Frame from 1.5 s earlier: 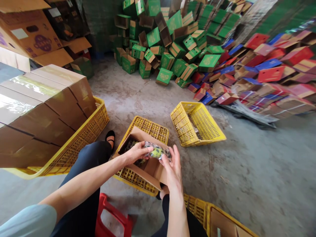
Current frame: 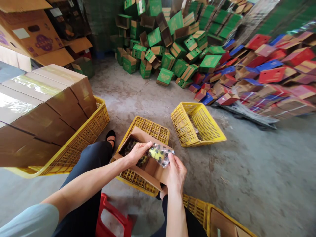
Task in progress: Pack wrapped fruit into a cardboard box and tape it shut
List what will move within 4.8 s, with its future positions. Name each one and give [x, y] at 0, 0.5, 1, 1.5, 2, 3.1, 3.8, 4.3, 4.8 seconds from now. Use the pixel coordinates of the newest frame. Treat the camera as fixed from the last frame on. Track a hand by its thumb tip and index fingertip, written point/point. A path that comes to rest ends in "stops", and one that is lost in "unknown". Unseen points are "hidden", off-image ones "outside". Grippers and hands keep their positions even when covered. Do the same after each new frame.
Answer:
green fruit in patterned plastic wrap: [159, 154] [158, 153] [150, 145] [149, 145] [149, 146] [152, 149] [156, 169] stops
green fruit in patterned plastic wrap: [142, 160] [142, 160] [142, 160] [142, 160] [142, 160] [166, 157] [165, 161] [157, 155] [155, 152]
left hand: [153, 142]/[154, 152] [155, 148]/[155, 148] [147, 135]/[145, 133] [146, 135]/[145, 135] [147, 136]/[146, 136] [149, 143]/[148, 137] [161, 156]/[163, 154] [157, 158]/[158, 148] [155, 144]/[156, 149]
right hand: [170, 153]/[168, 153] [173, 153]/[169, 154] [155, 153]/[151, 153] [146, 160]/[146, 149] [147, 162]/[144, 156] [178, 160]/[177, 158] [172, 161]/[172, 160] [166, 156]/[165, 151] [164, 156]/[165, 150]

